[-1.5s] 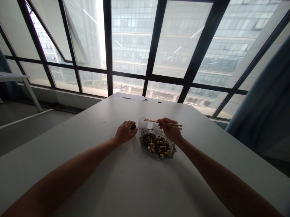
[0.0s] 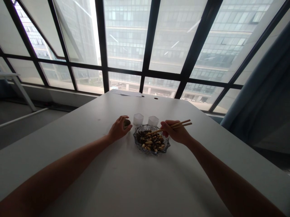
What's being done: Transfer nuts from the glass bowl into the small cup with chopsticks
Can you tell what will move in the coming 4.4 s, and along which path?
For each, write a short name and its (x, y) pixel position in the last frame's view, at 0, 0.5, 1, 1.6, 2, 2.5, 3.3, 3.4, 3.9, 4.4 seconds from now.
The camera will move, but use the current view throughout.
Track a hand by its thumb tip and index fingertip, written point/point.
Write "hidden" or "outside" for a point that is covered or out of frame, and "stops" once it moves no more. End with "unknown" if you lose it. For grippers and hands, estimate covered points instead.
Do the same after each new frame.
pair of wooden chopsticks: (170, 128) (174, 120) (180, 120) (202, 114) (193, 115) (170, 126) (188, 115) (200, 113) (208, 115) (215, 115)
round beige ceramic cup: (171, 126) (171, 126) (171, 126) (171, 126) (171, 126) (171, 126) (171, 126) (171, 126) (172, 128) (177, 123)
left hand: (131, 126)/(129, 118) (131, 132)/(129, 118) (131, 129)/(127, 117) (131, 127)/(125, 117) (131, 127)/(126, 117) (131, 127)/(126, 117) (142, 119)/(139, 110) (154, 124)/(151, 113) (171, 134)/(169, 121) (170, 129)/(177, 114)
right hand: (161, 123)/(162, 131) (174, 109)/(172, 119) (177, 111)/(174, 120) (194, 103)/(191, 115) (184, 107)/(185, 118) (161, 123)/(163, 130) (188, 105)/(184, 114) (200, 102)/(193, 111) (203, 105)/(201, 114) (209, 104)/(203, 115)

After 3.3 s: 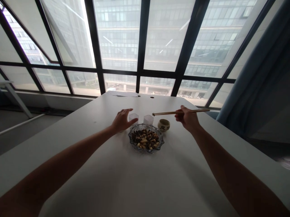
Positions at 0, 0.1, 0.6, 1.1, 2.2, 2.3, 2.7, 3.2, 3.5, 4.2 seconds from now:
pair of wooden chopsticks: (181, 112) (193, 109) (200, 111) (205, 110) (176, 122) (172, 123) (163, 124) (166, 126) (165, 126) (161, 128)
round beige ceramic cup: (164, 125) (164, 125) (165, 126) (169, 121) (163, 126) stops
left hand: (137, 119)/(134, 110) (149, 123)/(146, 112) (167, 132)/(164, 119) (166, 127)/(172, 112) (149, 124)/(151, 121) (141, 128)/(143, 125) (133, 136)/(135, 128) stops
right hand: (180, 103)/(177, 112) (192, 99)/(186, 108) (195, 101)/(194, 110) (199, 101)/(194, 111) (166, 116)/(171, 127) (161, 119)/(166, 130) (156, 119)/(157, 127) (155, 122)/(160, 131) (155, 122)/(161, 130) (150, 129)/(156, 134)

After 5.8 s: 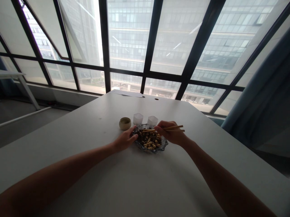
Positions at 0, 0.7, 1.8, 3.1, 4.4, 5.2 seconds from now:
pair of wooden chopsticks: (164, 129) (167, 125) (170, 122) (181, 117) (165, 123) (171, 123)
small translucent plastic cup: (138, 119) (138, 119) (138, 119) (138, 118) (146, 114) (139, 118)
left hand: (137, 135)/(137, 126) (137, 135)/(137, 126) (128, 126)/(125, 115) (141, 120)/(137, 109) (145, 120)/(148, 106) (140, 120)/(139, 110)
right hand: (154, 127)/(158, 133) (159, 121)/(162, 129) (167, 112)/(166, 122) (181, 106)/(177, 115) (161, 119)/(160, 123) (168, 115)/(166, 124)

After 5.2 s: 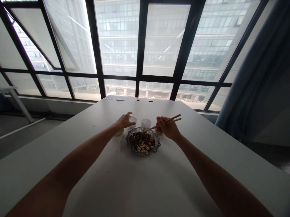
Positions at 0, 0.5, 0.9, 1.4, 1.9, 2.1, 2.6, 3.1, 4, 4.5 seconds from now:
pair of wooden chopsticks: (161, 124) (159, 128) (161, 124) (167, 119) (168, 119) (172, 118) (184, 114) (186, 114) (195, 115) (186, 117)
left hand: (135, 124)/(133, 114) (132, 122)/(129, 117) (124, 129)/(120, 120) (123, 134)/(119, 122) (125, 133)/(119, 123) (126, 127)/(120, 118) (150, 126)/(147, 115) (147, 123)/(148, 110) (160, 135)/(161, 124) (161, 135)/(161, 122)
right hand: (157, 117)/(157, 126) (150, 125)/(156, 133) (154, 118)/(157, 127) (165, 109)/(163, 118) (165, 110)/(164, 119) (169, 107)/(168, 117) (183, 103)/(178, 113) (186, 103)/(180, 113) (189, 106)/(187, 116) (179, 110)/(178, 119)

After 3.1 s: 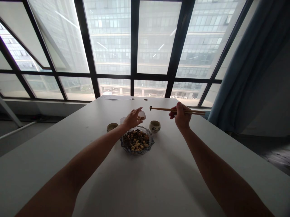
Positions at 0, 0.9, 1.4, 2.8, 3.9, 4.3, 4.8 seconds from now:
pair of wooden chopsticks: (178, 111) (186, 112) (178, 114) (163, 117) (130, 121) (154, 117) (160, 121)
small translucent plastic cup: (141, 116) (138, 122) stops
left hand: (142, 122)/(142, 108) (154, 133)/(156, 122) (156, 132)/(156, 120) (117, 135)/(112, 123) (117, 137)/(114, 124) stops
right hand: (178, 100)/(172, 110) (181, 103)/(180, 112) (171, 107)/(171, 116) (156, 110)/(159, 119) (123, 117)/(128, 125) (149, 109)/(151, 119) (150, 116)/(155, 126)

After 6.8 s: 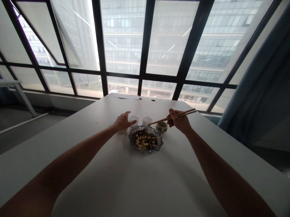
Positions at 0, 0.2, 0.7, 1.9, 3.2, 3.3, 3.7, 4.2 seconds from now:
pair of wooden chopsticks: (173, 118) (174, 117) (178, 115) (187, 112) (185, 114) (186, 113) (191, 112) (168, 123)
small translucent plastic cup: (134, 121) (134, 121) (138, 115) (136, 121) stops
left hand: (135, 122)/(130, 113) (137, 122)/(133, 112) (137, 120)/(139, 109) (150, 122)/(153, 110) (164, 132)/(168, 114) (164, 133)/(167, 115) (161, 129)/(162, 118) (127, 122)/(127, 118)
right hand: (167, 108)/(168, 118) (168, 107)/(169, 118) (176, 103)/(172, 114) (184, 100)/(180, 112) (176, 107)/(179, 116) (177, 106)/(180, 116) (180, 102)/(182, 115) (156, 122)/(162, 130)

